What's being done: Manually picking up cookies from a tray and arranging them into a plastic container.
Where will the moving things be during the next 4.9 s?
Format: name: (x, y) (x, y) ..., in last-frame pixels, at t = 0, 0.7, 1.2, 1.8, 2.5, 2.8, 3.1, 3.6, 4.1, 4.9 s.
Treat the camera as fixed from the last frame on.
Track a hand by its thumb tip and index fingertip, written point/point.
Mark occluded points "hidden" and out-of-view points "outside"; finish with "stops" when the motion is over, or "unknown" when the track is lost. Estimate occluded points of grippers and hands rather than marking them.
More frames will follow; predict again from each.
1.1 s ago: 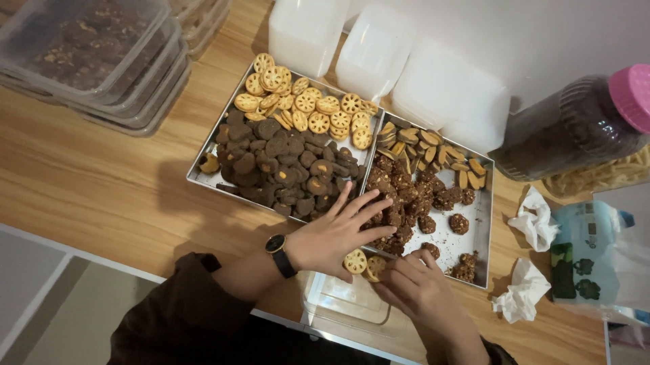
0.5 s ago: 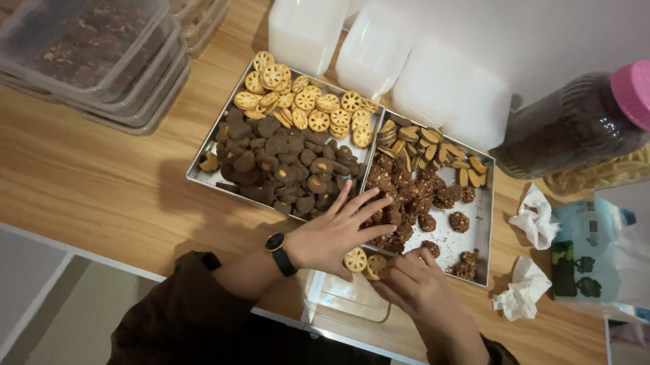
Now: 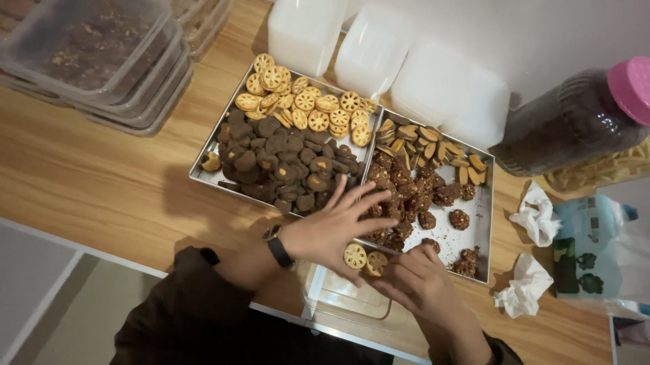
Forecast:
round yellow sandwich cookie: hidden hidden hidden (398, 243) (328, 281) (320, 279) (320, 273) stops
left hand: (359, 286)/(398, 220) (321, 98)/(321, 115) (330, 97)/(324, 112) (404, 241)/(403, 235) (381, 197)/(384, 187) (380, 194)/(384, 185) (377, 193)/(382, 185) (377, 192)/(383, 184) (377, 189)/(383, 183) (326, 120)/(324, 131)
right hand: (375, 286)/(385, 276) (383, 280)/(390, 276) (403, 260)/(412, 264) (411, 263)/(413, 243) (336, 294)/(338, 288) (330, 296)/(327, 289) (334, 290)/(328, 282) (332, 291)/(331, 286) (324, 296)/(322, 284) (335, 292)/(335, 279)

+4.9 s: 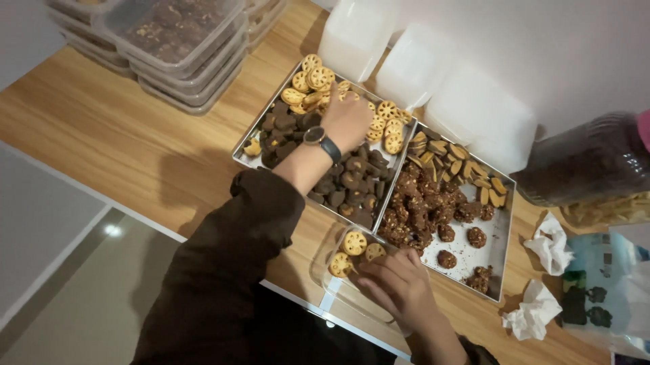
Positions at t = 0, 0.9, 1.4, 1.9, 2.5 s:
round yellow sandwich cookie: hidden hidden hidden (426, 234) (420, 253)
left hand: (364, 122)/(360, 131) (370, 125)/(375, 131) (382, 132)/(382, 130) (425, 247)/(432, 232) (421, 264)/(430, 244)
right hand: (359, 283)/(360, 271) (366, 284)/(368, 275) (375, 278)/(376, 272) (402, 266)/(443, 248) (405, 265)/(438, 243)

